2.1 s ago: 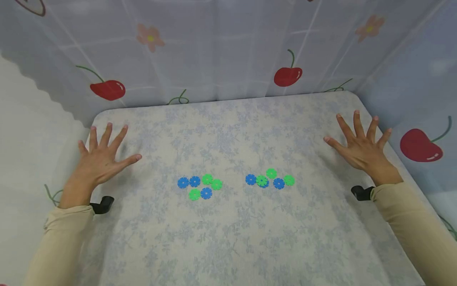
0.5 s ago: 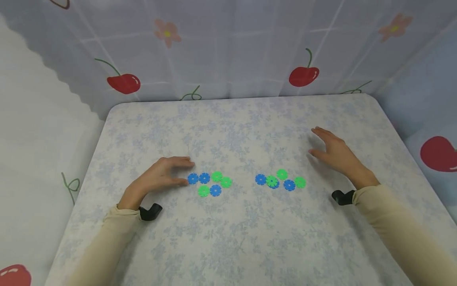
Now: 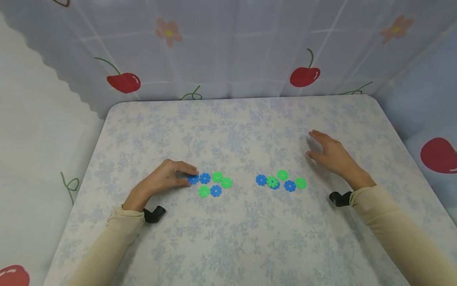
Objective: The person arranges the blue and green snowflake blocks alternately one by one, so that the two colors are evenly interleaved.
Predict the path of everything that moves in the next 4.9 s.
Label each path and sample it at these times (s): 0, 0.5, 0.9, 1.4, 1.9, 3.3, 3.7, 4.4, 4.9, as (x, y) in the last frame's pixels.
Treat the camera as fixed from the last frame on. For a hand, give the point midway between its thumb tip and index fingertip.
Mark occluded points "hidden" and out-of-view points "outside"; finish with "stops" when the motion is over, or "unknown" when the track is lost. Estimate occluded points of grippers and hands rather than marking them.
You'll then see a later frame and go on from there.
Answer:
blue snowflake block: (193, 180) (193, 179) (192, 165) (193, 149) stops
green snowflake block: (218, 177) (218, 177) (218, 177) (218, 177) (217, 178) (211, 163) (206, 154) stops
left hand: (196, 180) (197, 179) (196, 166) (196, 150) stops
right hand: (310, 143) (280, 150) (235, 170) (220, 178) (218, 179) (211, 163) (208, 153) (206, 151) (205, 151)

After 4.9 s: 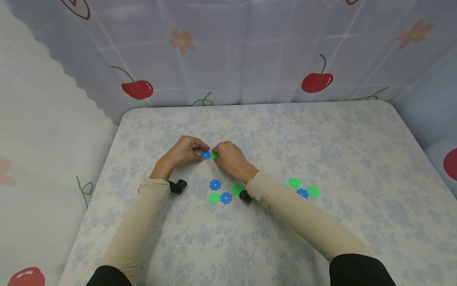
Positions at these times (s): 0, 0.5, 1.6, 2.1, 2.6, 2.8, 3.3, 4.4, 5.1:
blue snowflake block: (215, 184) (215, 184) (215, 185) (214, 187) (215, 188) (215, 188) (215, 188) (225, 159) (224, 158)
left hand: (208, 155) (208, 154) (208, 155) (208, 155) (213, 152) (218, 154) stops
right hand: (215, 156) (216, 156) (217, 183) (216, 186) (216, 188) (216, 189) (216, 187) (227, 160) (226, 158)

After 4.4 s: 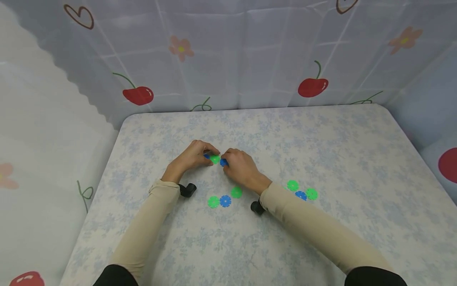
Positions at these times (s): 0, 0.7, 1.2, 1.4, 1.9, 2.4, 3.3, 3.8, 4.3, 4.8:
green snowflake block: (236, 192) (236, 192) (236, 192) (236, 192) (236, 192) (236, 192) (236, 193) (236, 194) (235, 196) (234, 182)
left hand: (218, 159) (218, 159) (218, 159) (218, 159) (218, 159) (218, 159) (227, 160) (228, 160) unknown
right hand: (226, 163) (225, 161) (225, 161) (225, 162) (225, 160) (231, 164) (235, 194) (235, 196) (236, 196) (235, 183)

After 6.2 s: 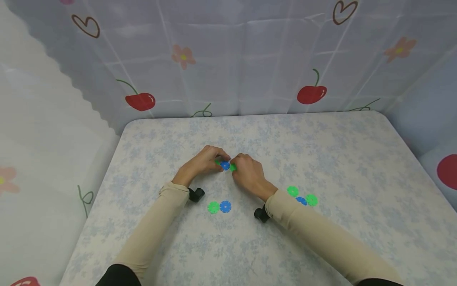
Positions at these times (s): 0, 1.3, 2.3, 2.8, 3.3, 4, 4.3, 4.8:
blue snowflake block: (226, 207) (226, 207) (225, 208) (226, 210) (227, 207) (243, 174) (246, 170) (244, 169)
left hand: (228, 165) (228, 165) (234, 165) (238, 167) stops
right hand: (235, 167) (234, 175) (225, 208) (226, 211) (227, 208) (244, 175) (246, 170) (245, 169)

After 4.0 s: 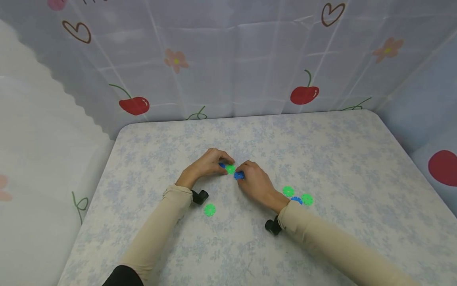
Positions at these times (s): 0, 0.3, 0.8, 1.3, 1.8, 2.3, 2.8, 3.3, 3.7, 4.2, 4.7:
green snowflake block: (210, 210) (210, 210) (210, 210) (210, 210) (210, 210) (210, 210) (208, 217) (210, 224) (215, 223) (239, 194) (250, 174)
right hand: (239, 176) (241, 172) (240, 171) (240, 170) (242, 175) (220, 208) (209, 218) (212, 224) (218, 225) (239, 195) (251, 175)

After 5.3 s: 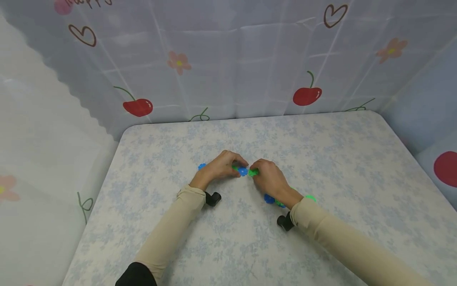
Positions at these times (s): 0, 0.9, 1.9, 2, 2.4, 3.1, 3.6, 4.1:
blue snowflake block: (269, 198) (269, 198) (269, 198) (269, 198) (269, 198) (266, 199) (263, 187) (262, 176)
left hand: (246, 171) (246, 172) (246, 172) (246, 172) (248, 171) (257, 172) stops
right hand: (255, 173) (253, 172) (266, 189) (267, 193) (269, 200) (266, 200) (263, 188) (262, 176)

